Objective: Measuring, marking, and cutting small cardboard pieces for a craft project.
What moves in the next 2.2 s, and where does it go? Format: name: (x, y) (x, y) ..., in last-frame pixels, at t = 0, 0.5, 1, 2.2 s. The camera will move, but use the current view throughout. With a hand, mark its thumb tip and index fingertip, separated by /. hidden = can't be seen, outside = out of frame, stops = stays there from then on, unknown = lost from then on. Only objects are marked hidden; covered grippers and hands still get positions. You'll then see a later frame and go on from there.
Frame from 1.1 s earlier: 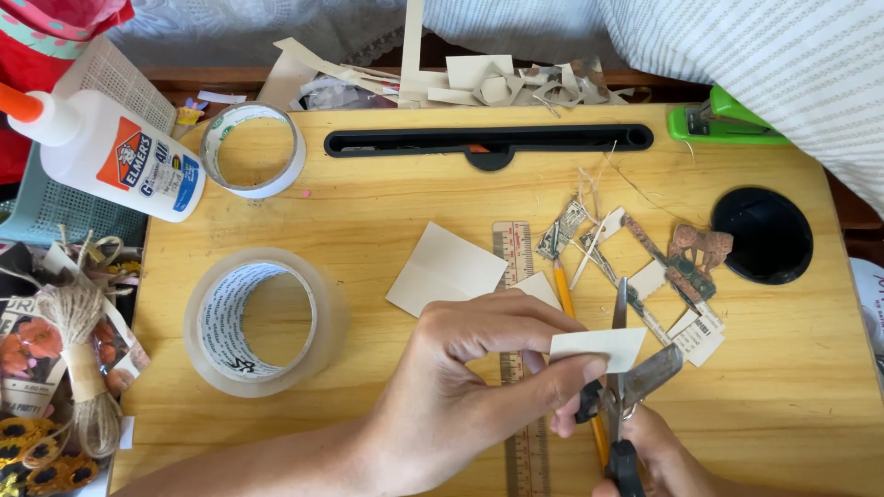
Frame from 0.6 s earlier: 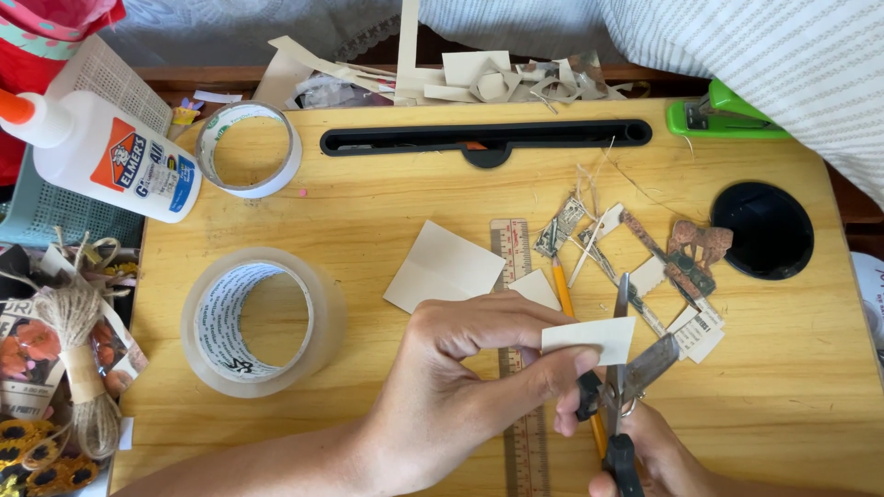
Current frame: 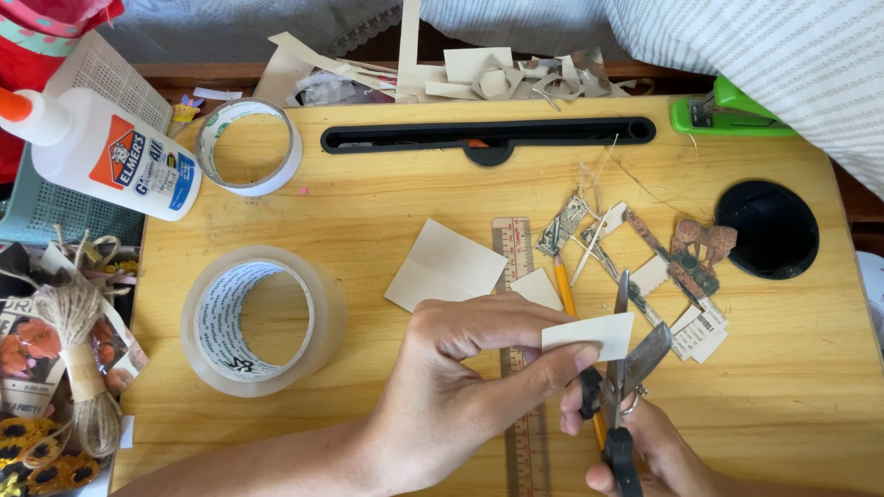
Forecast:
left hand: (597, 352)/(577, 411) (590, 349)/(583, 383) (582, 355)/(591, 339) (583, 351)/(587, 336)
right hand: (583, 474)/(567, 409) (587, 478)/(574, 412) (581, 471)/(575, 414) (579, 450)/(574, 419)

